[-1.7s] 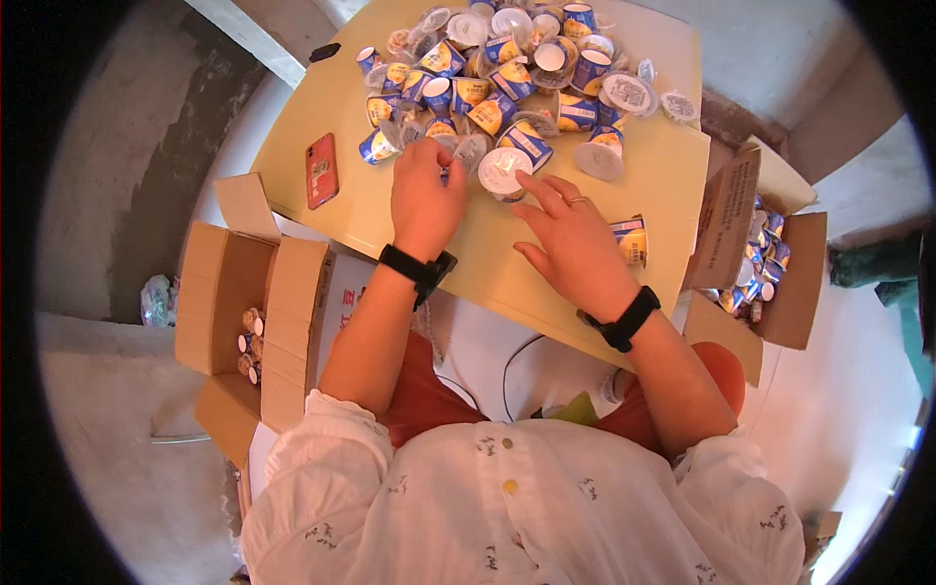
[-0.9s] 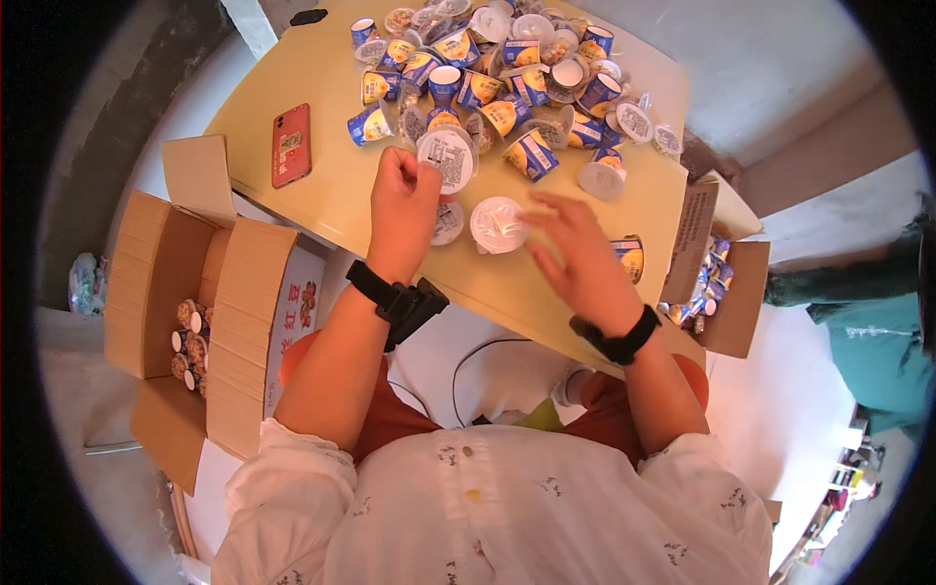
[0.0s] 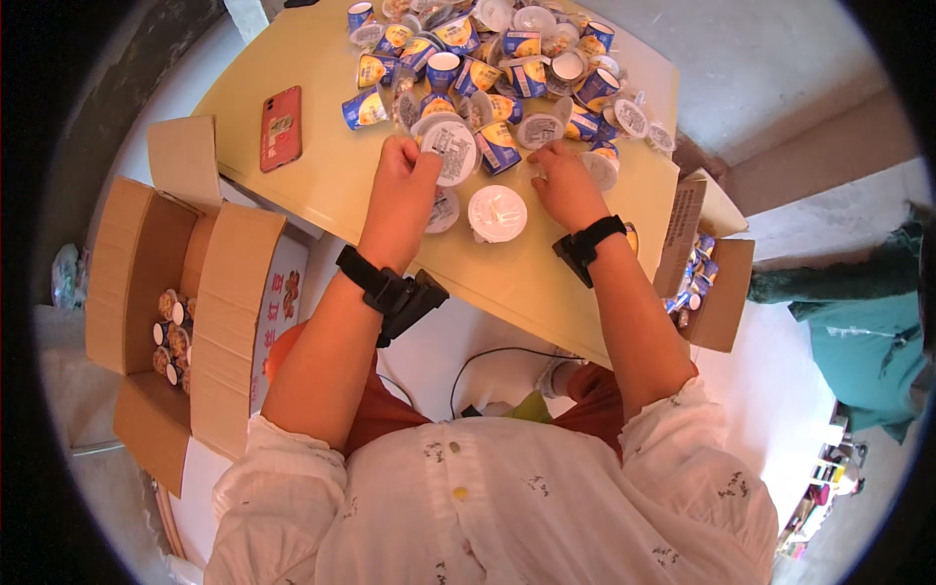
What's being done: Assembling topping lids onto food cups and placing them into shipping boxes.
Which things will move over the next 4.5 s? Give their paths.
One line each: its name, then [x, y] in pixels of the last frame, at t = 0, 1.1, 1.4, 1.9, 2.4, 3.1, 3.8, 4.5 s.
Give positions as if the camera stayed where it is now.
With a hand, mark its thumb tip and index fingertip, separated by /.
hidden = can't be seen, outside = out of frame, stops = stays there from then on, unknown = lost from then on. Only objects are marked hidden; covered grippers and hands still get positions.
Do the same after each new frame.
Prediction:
clear topping lid filled with cereal: [446, 152] [453, 155] [466, 167] [503, 207] stops
left hand: [427, 154]/[420, 160] [417, 131]/[454, 125] [463, 155]/[464, 133] [506, 238]/[519, 173] [505, 242]/[516, 183] [503, 241]/[516, 188] [509, 238]/[511, 175] [508, 241]/[494, 174]
right hand: [538, 178]/[532, 162] [502, 215]/[512, 209] [539, 209]/[535, 198] [532, 227]/[527, 201] [520, 231]/[519, 193] [517, 230]/[515, 193] [519, 235]/[519, 202] [532, 234]/[530, 202]

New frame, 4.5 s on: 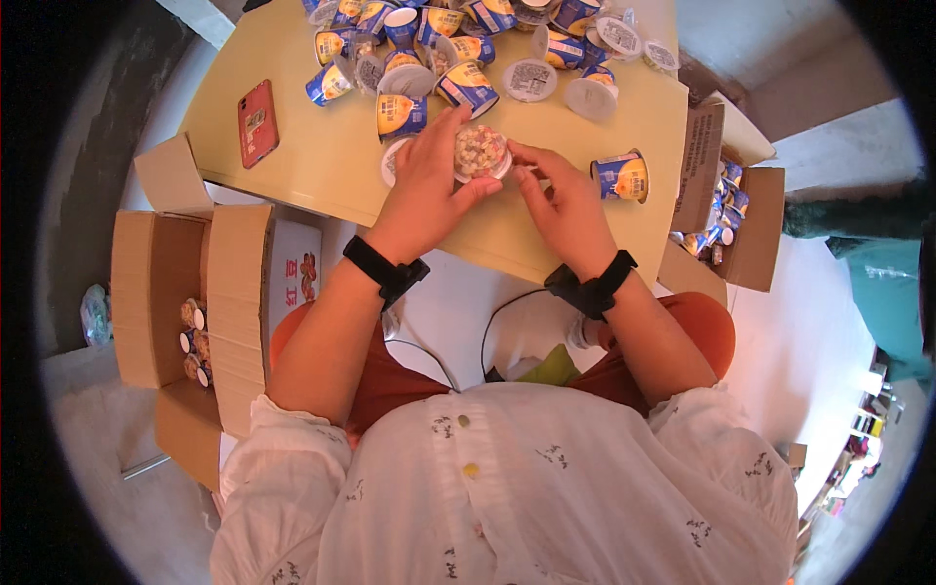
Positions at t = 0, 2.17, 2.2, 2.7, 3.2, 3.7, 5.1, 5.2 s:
blue and yellow food cup with white seal: [481, 159] [517, 152] [513, 152] [480, 124] [242, 172] [149, 316] [231, 323] [231, 321]
clear topping lid filled with cereal: [480, 151] [514, 149] [509, 149] [474, 122] [217, 185] [133, 338] [225, 323] [225, 321]
left hand: [498, 187]/[470, 119] [525, 185]/[511, 114] [525, 182]/[511, 112] [512, 164]/[491, 77] [238, 186]/[263, 130] [146, 304]/[162, 273] [220, 317]/[223, 314] [225, 312]/[225, 311]
right hand: [521, 176]/[515, 142] [538, 159]/[542, 112] [537, 159]/[541, 111] [567, 111]/[552, 60] [356, 87]/[358, 67] [160, 270]/[171, 250] [196, 261]/[192, 248] [196, 259]/[192, 245]

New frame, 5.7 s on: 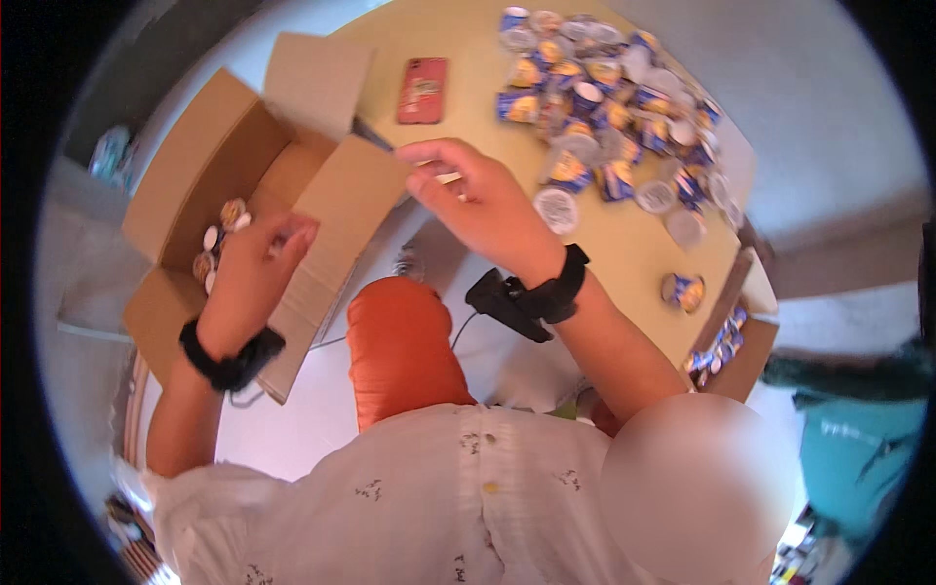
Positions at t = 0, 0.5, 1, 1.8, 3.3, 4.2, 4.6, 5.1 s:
blue and yellow food cup with white seal: [261, 245] [241, 249] stops
clear topping lid filled with cereal: [259, 243] [240, 246] stops
clear topping lid filled with cereal: [657, 197] [657, 197] [623, 148] [615, 191] [598, 173] [593, 173] [603, 176] [600, 180]
left hand: [309, 235]/[308, 229] [653, 170]/[634, 183] [574, 186]/[558, 139] [604, 209]/[621, 169] [595, 182]/[594, 190] [589, 175]/[591, 188] [598, 182]/[598, 193] [596, 183]/[596, 186]
right hand: [416, 184]/[411, 155] [633, 220]/[627, 195] [623, 151]/[630, 136] [626, 206]/[629, 202] [712, 176]/[716, 159] [639, 84]/[638, 65] [646, 113]/[644, 98] [669, 235]/[669, 213]

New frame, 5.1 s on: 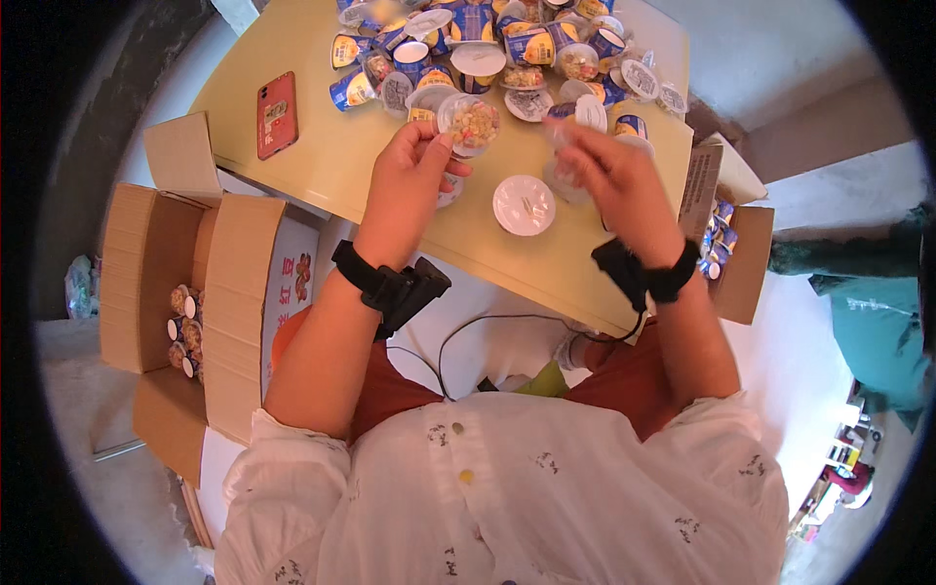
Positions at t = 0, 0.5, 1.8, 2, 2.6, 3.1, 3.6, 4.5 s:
clear topping lid filled with cereal: [468, 124] [477, 142] [518, 202] [519, 202] [491, 161] [504, 179] [517, 200] [517, 202]
left hand: [448, 134]/[457, 135] [447, 148]/[458, 145] [527, 225]/[512, 171] [525, 231]/[509, 172] [512, 183]/[494, 155] [521, 205]/[501, 169] [529, 235]/[507, 176] [522, 238]/[501, 169]
right hand: [560, 158]/[555, 131] [527, 206]/[529, 187] [547, 192]/[543, 173] [546, 192]/[539, 175] [555, 204]/[542, 179] [554, 211]/[544, 183] [549, 207]/[539, 180] [547, 211]/[530, 176]

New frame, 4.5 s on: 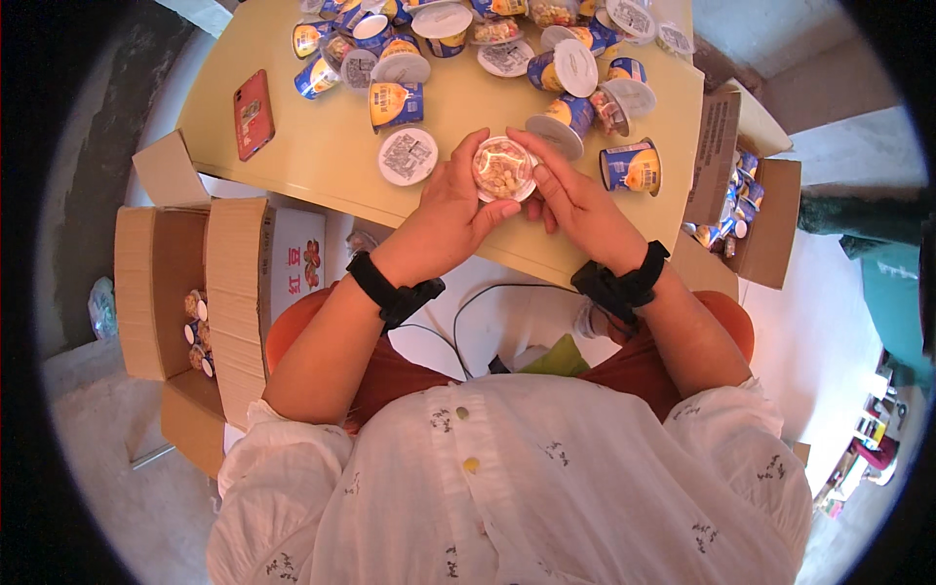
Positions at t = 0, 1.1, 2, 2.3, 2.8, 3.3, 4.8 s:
blue and yellow food cup with white seal: [505, 173] [506, 161] [527, 203] [524, 200] [517, 184] [528, 177] [499, 155]
clear topping lid filled with cereal: [503, 167] [512, 150] [561, 184] [559, 179] [567, 167] [577, 163] [544, 158]
left hand: [513, 206]/[482, 132] [534, 199]/[499, 126] [554, 238]/[530, 199] [544, 239]/[517, 182] [546, 188]/[531, 169] [555, 221]/[528, 154] [498, 154]/[507, 119]
right hand: [536, 174]/[514, 137] [550, 164]/[533, 141] [555, 187]/[558, 159] [552, 183]/[553, 156] [555, 171]/[567, 141] [571, 165]/[569, 139] [514, 213]/[541, 110]

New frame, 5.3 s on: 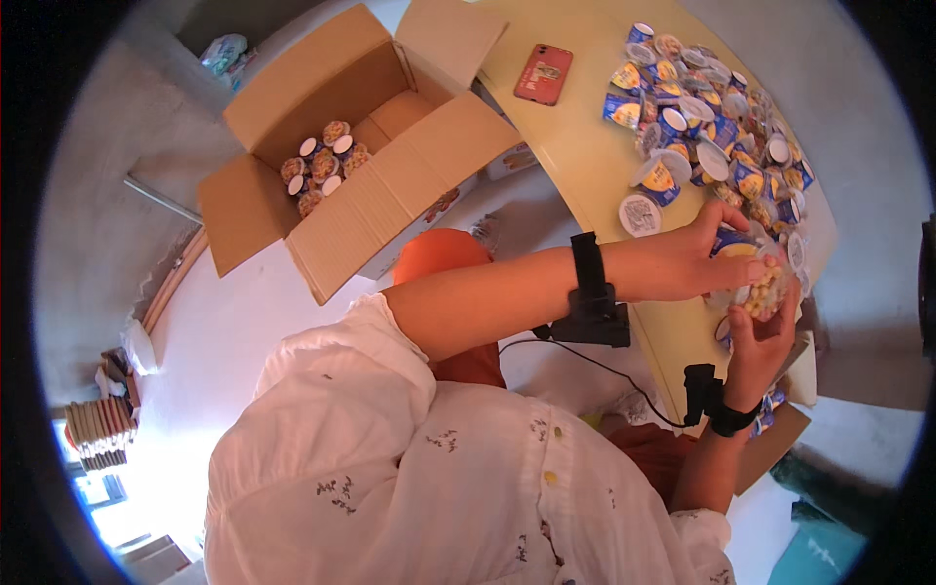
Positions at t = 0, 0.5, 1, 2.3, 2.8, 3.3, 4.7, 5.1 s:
blue and yellow food cup with white seal: [736, 256] [582, 176] [375, 124] [360, 206] [353, 211] [352, 212] [353, 214] hidden
clear topping lid filled with cereal: [758, 284] [630, 175] [395, 89] [360, 200] [351, 207] [351, 209] [352, 211] hidden
left hand: [760, 268]/[738, 242] [600, 162]/[592, 160] [354, 91]/[394, 89] [346, 202]/[336, 212] [336, 206]/[347, 191] [336, 203]/[360, 195] [357, 206]/[349, 205] [357, 157]/[359, 159]
right hand: [724, 304]/[769, 256] [617, 216]/[657, 132] [393, 122]/[403, 62] [372, 159]/[369, 142] [376, 159]/[373, 144] [381, 158]/[378, 144] [389, 158]/[382, 144] [411, 155]/[413, 133]

